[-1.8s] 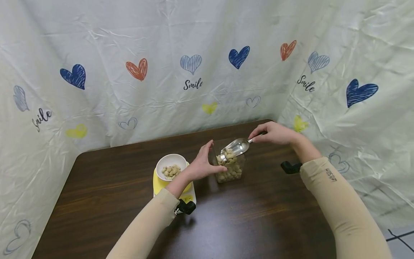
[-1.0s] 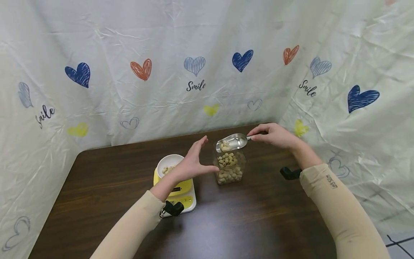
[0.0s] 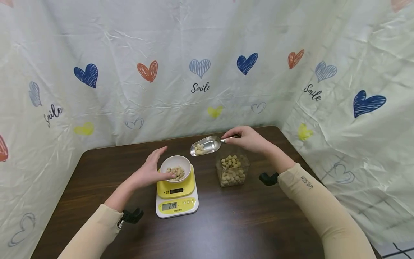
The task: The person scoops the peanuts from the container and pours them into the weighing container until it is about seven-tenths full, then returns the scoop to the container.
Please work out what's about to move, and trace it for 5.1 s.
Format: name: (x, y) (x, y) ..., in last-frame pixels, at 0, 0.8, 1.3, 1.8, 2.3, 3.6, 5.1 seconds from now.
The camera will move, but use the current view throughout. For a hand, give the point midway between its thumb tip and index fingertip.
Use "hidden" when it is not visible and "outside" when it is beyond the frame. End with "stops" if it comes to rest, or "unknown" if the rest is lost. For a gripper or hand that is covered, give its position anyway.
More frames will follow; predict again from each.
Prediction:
metal scoop: (207, 145) (193, 154) (193, 152) (204, 145) (229, 139) (232, 154) (232, 160)
left hand: (176, 161) (177, 170) (177, 170) (176, 166) (192, 160) (229, 157) (230, 157)
right hand: (229, 140) (212, 147) (211, 144) (225, 138) (251, 134) (248, 145) (244, 154)

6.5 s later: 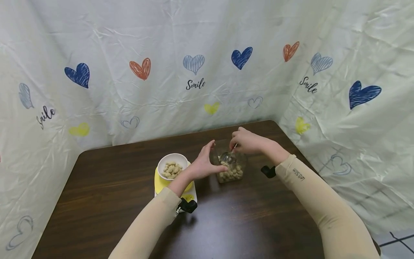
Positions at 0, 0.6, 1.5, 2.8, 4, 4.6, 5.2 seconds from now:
metal scoop: (228, 158) (230, 155) (231, 151) (233, 150) (238, 145) (228, 138) (201, 142)
left hand: (226, 154) (226, 153) (226, 153) (226, 154) (225, 153) (199, 142) (173, 162)
right hand: (238, 153) (243, 148) (246, 142) (248, 143) (256, 139) (248, 133) (219, 136)

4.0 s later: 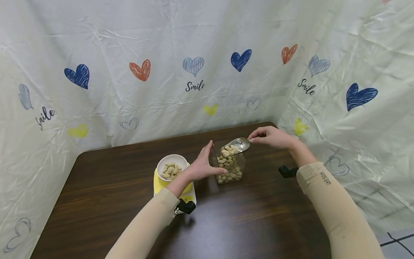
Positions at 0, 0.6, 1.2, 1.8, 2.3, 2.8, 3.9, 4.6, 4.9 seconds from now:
metal scoop: (237, 146) (228, 139) (200, 143) (188, 150) (189, 148) (196, 143) (235, 141) (228, 153) (226, 156)
left hand: (224, 154) (199, 143) (172, 163) (172, 168) (173, 168) (171, 166) (217, 155) (224, 154) (225, 154)
right hand: (255, 141) (247, 134) (219, 138) (205, 143) (205, 142) (214, 137) (253, 134) (240, 145) (236, 148)

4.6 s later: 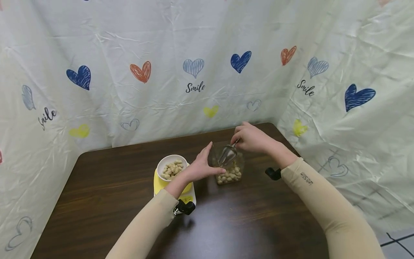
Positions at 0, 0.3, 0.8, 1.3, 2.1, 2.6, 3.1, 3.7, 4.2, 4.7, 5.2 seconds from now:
metal scoop: (228, 154) (225, 157) (228, 160) (228, 157) (231, 153) (231, 153) (231, 150) (233, 148) (236, 146) (235, 142) (228, 141)
right hand: (239, 146) (236, 149) (238, 154) (242, 148) (247, 144) (248, 146) (248, 143) (250, 142) (254, 141) (253, 137) (246, 136)

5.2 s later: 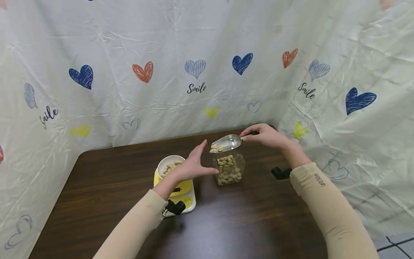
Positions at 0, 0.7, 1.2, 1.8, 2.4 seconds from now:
metal scoop: (228, 142) (203, 143) (190, 151) (189, 150) (204, 142)
left hand: (217, 154) (172, 158) (173, 168) stops
right hand: (247, 138) (222, 139) (208, 144) (207, 142) (222, 136)

